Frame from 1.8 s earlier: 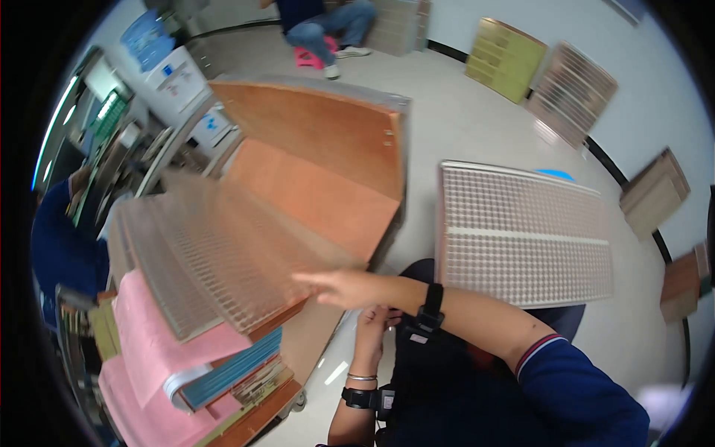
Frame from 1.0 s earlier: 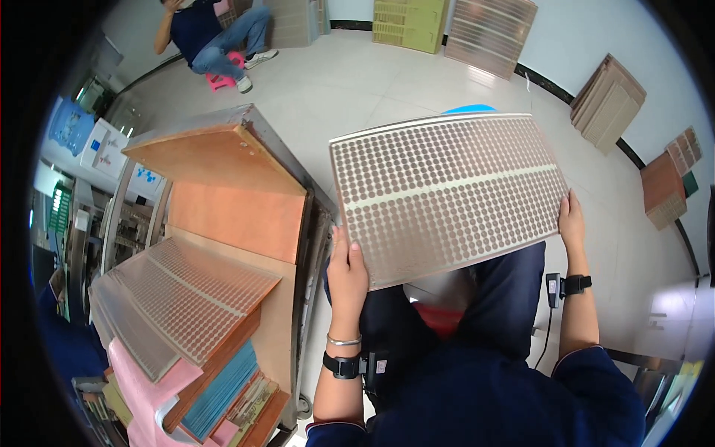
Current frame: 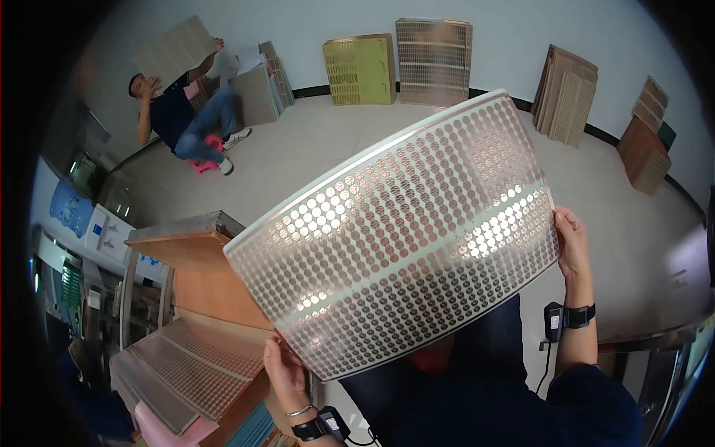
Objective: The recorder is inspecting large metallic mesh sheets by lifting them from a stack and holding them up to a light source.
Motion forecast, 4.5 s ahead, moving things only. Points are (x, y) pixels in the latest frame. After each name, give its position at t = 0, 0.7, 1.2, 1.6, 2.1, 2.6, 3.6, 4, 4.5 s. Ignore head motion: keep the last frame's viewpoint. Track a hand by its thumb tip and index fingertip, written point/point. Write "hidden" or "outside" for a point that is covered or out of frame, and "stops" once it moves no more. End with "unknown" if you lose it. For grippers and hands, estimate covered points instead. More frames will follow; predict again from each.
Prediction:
copper dot-patterned mesh sheet: (411, 255) (394, 280) (345, 177) (357, 194) (382, 171) (403, 255) (416, 278) (410, 272) (430, 260)
left hand: (274, 340)/(284, 329) (248, 344)/(265, 320) (350, 319)/(336, 286) (329, 321)/(320, 295) (315, 320)/(322, 293) (272, 343)/(276, 329) (287, 345)/(296, 325) (297, 340)/(301, 321) (279, 339)/(282, 327)
right hand: (557, 212)/(552, 211) (558, 208)/(534, 197) (490, 244)/(481, 216) (525, 224)/(500, 213) (445, 297)/(431, 273) (563, 212)/(547, 197) (564, 181)/(545, 160) (570, 202)/(545, 200) (551, 206)/(528, 208)

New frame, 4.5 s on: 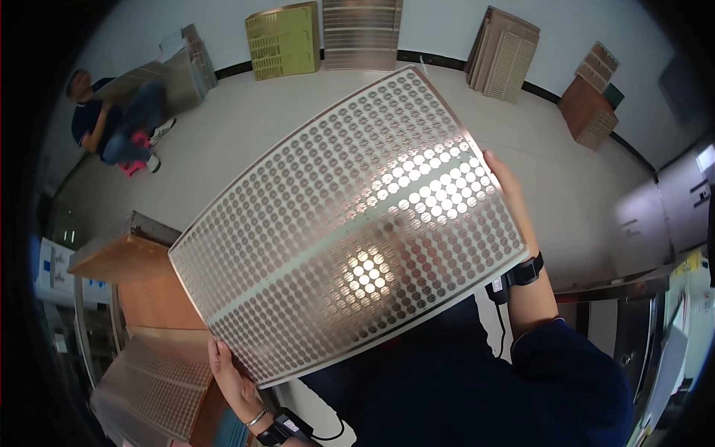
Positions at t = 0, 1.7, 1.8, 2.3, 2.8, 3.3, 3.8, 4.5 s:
copper dot-patterned mesh sheet: (352, 229) (141, 396) (134, 393) (148, 395) stops
copper dot-patterned mesh sheet: (342, 193) (342, 193) (342, 193) (342, 193) (340, 195) (324, 177) (286, 140) (302, 160)
left hand: (219, 341)/(221, 327) (256, 389)/(256, 381) (252, 389)/(254, 382) (263, 310)/(255, 295) (261, 304)/(246, 293) (234, 319)/(221, 291) (186, 320)/(185, 274) (218, 313)/(246, 274)
right hand: (489, 155)/(462, 159) (216, 383)/(194, 376) (217, 381)/(195, 375) (459, 155)/(461, 141) (452, 173)/(461, 157) (466, 166)/(468, 147) (457, 191)/(447, 175) (449, 204)/(423, 180)

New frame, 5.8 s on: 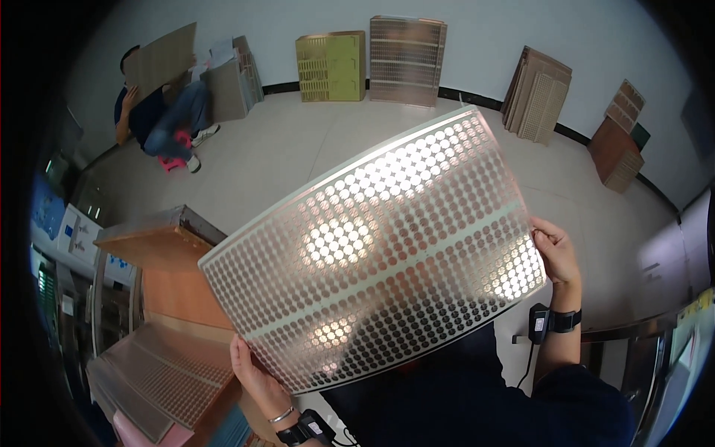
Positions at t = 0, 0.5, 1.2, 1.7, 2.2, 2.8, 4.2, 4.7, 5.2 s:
copper dot-patterned mesh sheet: (385, 272) (408, 285) (315, 212) (264, 239) (253, 272) (213, 234) (169, 371) stops
copper dot-patterned mesh sheet: (387, 226) (387, 226) (387, 226) (387, 226) (387, 226) (387, 226) (387, 226) (336, 234) (260, 270)
left hand: (240, 340)/(244, 327) (207, 326)/(222, 311) (222, 322)/(231, 279) (251, 334)/(247, 313) (240, 346)/(237, 326) (253, 365)/(245, 340) (288, 323)/(286, 312) (293, 321)/(279, 299) (196, 330)/(198, 300)
right hand: (538, 233)/(527, 218) (536, 199)/(533, 195) (492, 224)/(469, 221) (403, 311)/(380, 287) (374, 337)/(356, 322) (379, 323)/(365, 323) (490, 193)/(497, 177) (497, 207)/(501, 199) (506, 214)/(492, 206)

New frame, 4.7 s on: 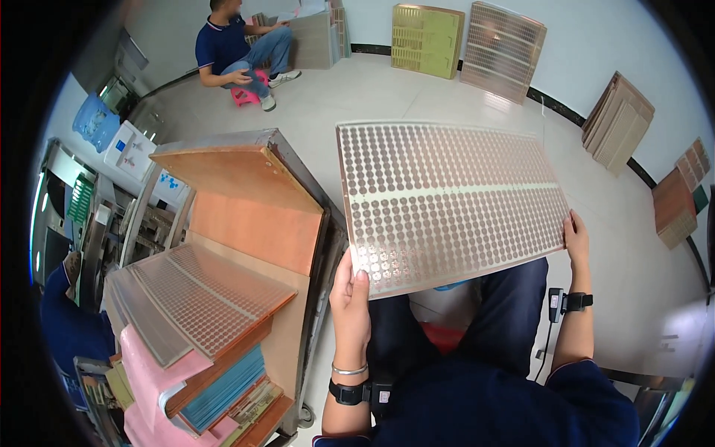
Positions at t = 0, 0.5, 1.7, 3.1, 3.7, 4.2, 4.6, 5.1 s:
copper dot-patterned mesh sheet: (460, 190) (446, 182) (327, 223) (433, 244) (449, 244) (439, 265) (380, 198) (355, 189)
left hand: (365, 270)/(353, 245) (257, 257)/(266, 227) (280, 308)/(305, 282) (289, 307)/(299, 301) (263, 316)/(272, 300) (242, 282)/(260, 256) (294, 271)/(310, 246) (341, 294)/(343, 270)
right hand: (568, 218)/(573, 212) (580, 225)/(569, 214) (511, 238)/(488, 219) (590, 217)/(579, 205) (571, 231)/(567, 219) (585, 211)/(579, 192) (534, 219)/(518, 213) (530, 225)/(508, 215)

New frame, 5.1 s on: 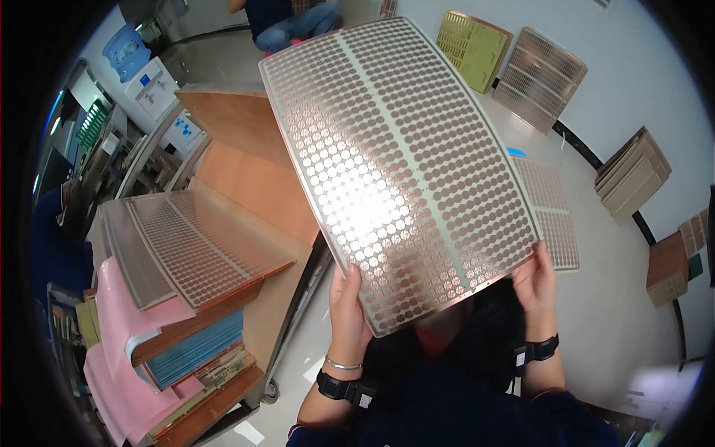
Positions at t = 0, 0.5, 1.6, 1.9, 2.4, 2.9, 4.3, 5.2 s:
copper dot-patterned mesh sheet: (409, 159) (460, 164) (457, 202) (476, 190) (307, 145) (197, 243) (207, 238) (207, 238)
copper dot-patterned mesh sheet: (545, 210) (545, 210) (545, 210) (545, 210) (545, 210) (545, 210) (480, 186) (448, 170)
left hand: (353, 267)/(357, 245) (339, 264)/(353, 238) (300, 274)/(305, 258) (294, 277)/(301, 263) (284, 272)/(302, 253) (249, 257)/(244, 236) (296, 209)/(320, 180) (366, 250)/(370, 224)
right hand: (543, 242)/(523, 228) (540, 262)/(527, 239) (574, 252)/(575, 230) (564, 253)/(568, 226) (568, 229)/(550, 178) (569, 226)/(568, 200) (586, 270)/(582, 254) (581, 244)/(552, 231)

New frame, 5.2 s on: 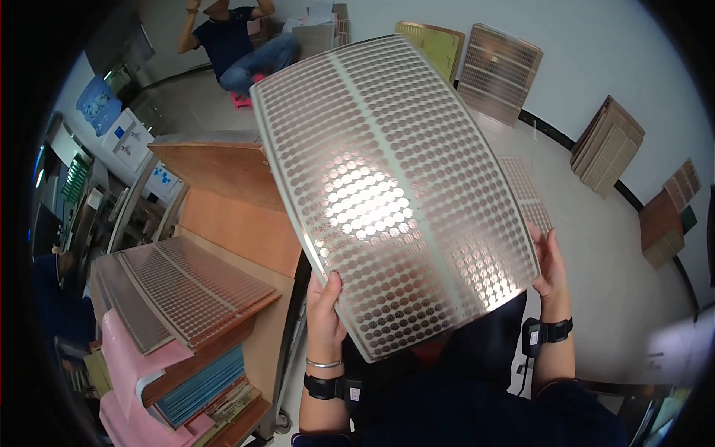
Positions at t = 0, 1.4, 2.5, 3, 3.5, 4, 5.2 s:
copper dot-patterned mesh sheet: (402, 184) (446, 231) (443, 255) (460, 259) (406, 202) (397, 164) (340, 171)
left hand: (334, 274)/(336, 249) (310, 275)/(316, 263) (270, 287)/(278, 279) (244, 274)/(261, 256) (281, 280)/(296, 249) (350, 288)/(347, 263) (322, 304)/(320, 277)
right hand: (552, 229)/(520, 222) (599, 241)/(590, 228) (566, 264)/(563, 245) (587, 229)/(584, 216) (549, 241)/(534, 235) (497, 279)/(482, 261) (471, 301)/(458, 291)

